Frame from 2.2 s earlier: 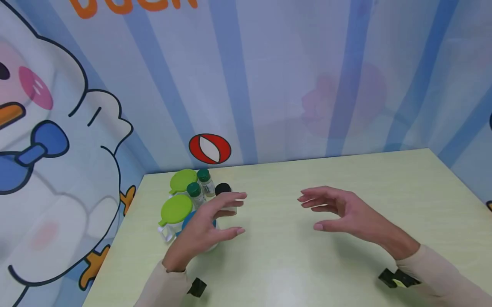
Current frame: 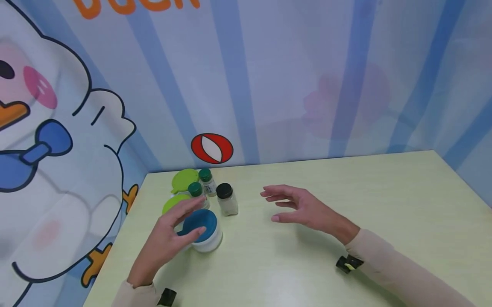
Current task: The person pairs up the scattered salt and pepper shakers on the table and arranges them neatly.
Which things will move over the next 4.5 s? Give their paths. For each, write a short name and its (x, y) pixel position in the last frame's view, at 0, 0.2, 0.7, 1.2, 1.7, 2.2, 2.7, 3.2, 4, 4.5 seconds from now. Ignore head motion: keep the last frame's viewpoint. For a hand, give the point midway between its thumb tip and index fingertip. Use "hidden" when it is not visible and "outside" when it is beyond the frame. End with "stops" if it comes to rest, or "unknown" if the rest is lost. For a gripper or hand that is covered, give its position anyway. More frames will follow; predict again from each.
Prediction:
left hand: (207, 208) (206, 209) (203, 210) (203, 211) (203, 212) (206, 216) (209, 219) (212, 221) stops
right hand: (266, 199) (263, 199) (257, 196) (252, 194) (247, 193) (238, 192) (232, 189) (224, 189) stops

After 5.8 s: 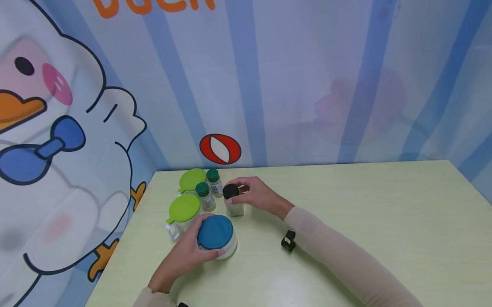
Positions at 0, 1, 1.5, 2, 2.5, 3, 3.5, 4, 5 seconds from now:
white seasoning pot with blue lid: hidden (225, 234) (225, 234) (228, 233) (229, 231) (234, 229) (243, 225) (250, 223) (267, 221)
glass shaker with black cap: (233, 200) (236, 200) (241, 199) (247, 199) (254, 201) (263, 201) (277, 200) (291, 204) (322, 215)
right hand: (227, 190) (230, 190) (235, 190) (241, 190) (248, 191) (256, 191) (270, 189) (283, 193) (313, 203)

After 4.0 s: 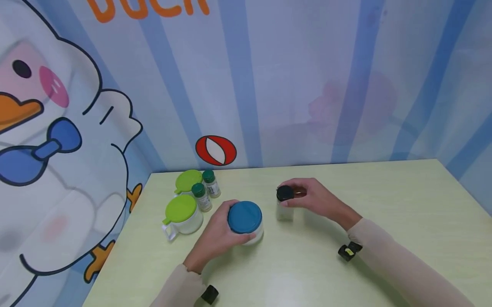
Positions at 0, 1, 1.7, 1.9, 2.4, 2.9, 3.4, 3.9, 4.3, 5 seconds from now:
white seasoning pot with blue lid: (245, 223) (261, 220) (273, 217) (277, 217) (286, 218) (299, 219) (312, 219) (325, 221) (333, 224) (345, 225)
glass shaker with black cap: (285, 203) (315, 213) (337, 216) (340, 216) (350, 217) (358, 221) (363, 225) (368, 228) (372, 230) (379, 231)
left hand: (247, 211) (261, 209) (272, 207) (275, 207) (284, 208) (296, 209) (308, 209) (319, 211) (326, 214) (337, 215)
right hand: (277, 192) (307, 202) (328, 203) (331, 202) (340, 203) (348, 207) (351, 210) (355, 212) (358, 214) (365, 216)

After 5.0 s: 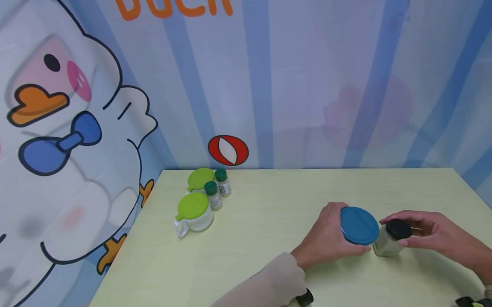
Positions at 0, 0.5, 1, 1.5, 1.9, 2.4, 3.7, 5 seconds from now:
white seasoning pot with blue lid: (357, 230) (365, 233) (370, 236) (368, 238) stops
left hand: (350, 220) (357, 222) (360, 226) (359, 228) (357, 226) (355, 223) (355, 222) (351, 225)

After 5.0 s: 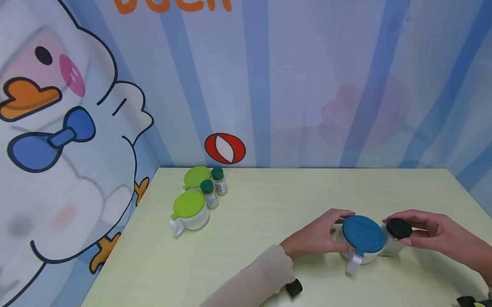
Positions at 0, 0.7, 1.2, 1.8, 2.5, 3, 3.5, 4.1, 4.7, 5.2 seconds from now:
left hand: (346, 224) (353, 227) (353, 226) (355, 225) stops

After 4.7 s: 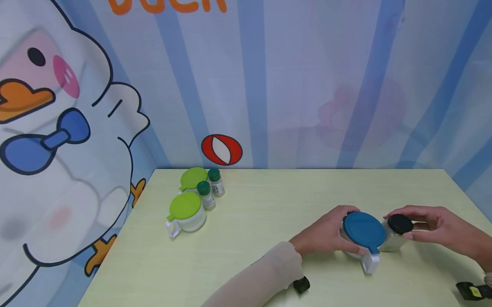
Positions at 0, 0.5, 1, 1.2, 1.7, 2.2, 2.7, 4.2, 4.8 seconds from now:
right hand: (382, 217) (382, 216) (380, 216) (376, 212) (370, 208) (358, 203) (340, 200) (297, 193) (285, 194)

